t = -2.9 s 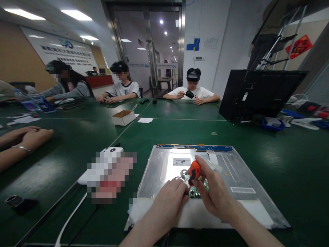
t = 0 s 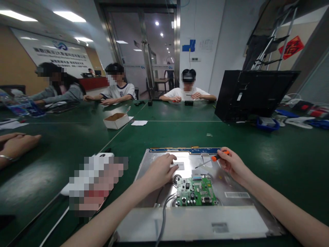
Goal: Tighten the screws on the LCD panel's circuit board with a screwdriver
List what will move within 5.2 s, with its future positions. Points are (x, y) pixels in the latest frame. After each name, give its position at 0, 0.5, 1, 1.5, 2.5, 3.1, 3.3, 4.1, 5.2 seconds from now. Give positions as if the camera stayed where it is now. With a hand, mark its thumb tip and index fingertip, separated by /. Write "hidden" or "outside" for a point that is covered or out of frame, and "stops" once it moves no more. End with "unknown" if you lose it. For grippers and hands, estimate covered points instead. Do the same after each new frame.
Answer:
orange and black screwdriver: (213, 159) (208, 156) (206, 155) (215, 152) (219, 150) (217, 152) (216, 152) (218, 143) (214, 156)
left hand: (175, 167)/(177, 163) (176, 165)/(178, 160) (172, 164)/(170, 166) (194, 169)/(195, 171) (202, 175)/(207, 174) (204, 178)/(207, 177) (206, 181)/(206, 179) (203, 178)/(204, 178) (202, 178)/(204, 178)
right hand: (216, 150)/(222, 152) (211, 149)/(215, 152) (209, 149)/(213, 152) (218, 145)/(223, 149) (222, 143)/(227, 147) (219, 146)/(223, 149) (219, 146)/(223, 149) (215, 138)/(218, 127) (212, 155)/(214, 142)

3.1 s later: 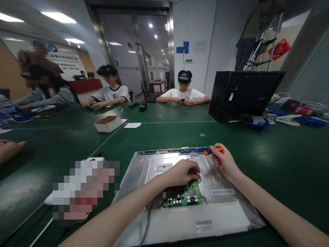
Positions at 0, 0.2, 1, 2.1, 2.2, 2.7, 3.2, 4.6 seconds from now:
orange and black screwdriver: (208, 152) (208, 152) (208, 143) (204, 156) (204, 156) stops
right hand: (209, 146)/(215, 149) (210, 146)/(215, 149) (204, 139)/(207, 128) (202, 156)/(204, 142) (202, 156)/(203, 143) (201, 156)/(203, 139) (201, 157)/(203, 141) (199, 159)/(201, 142)

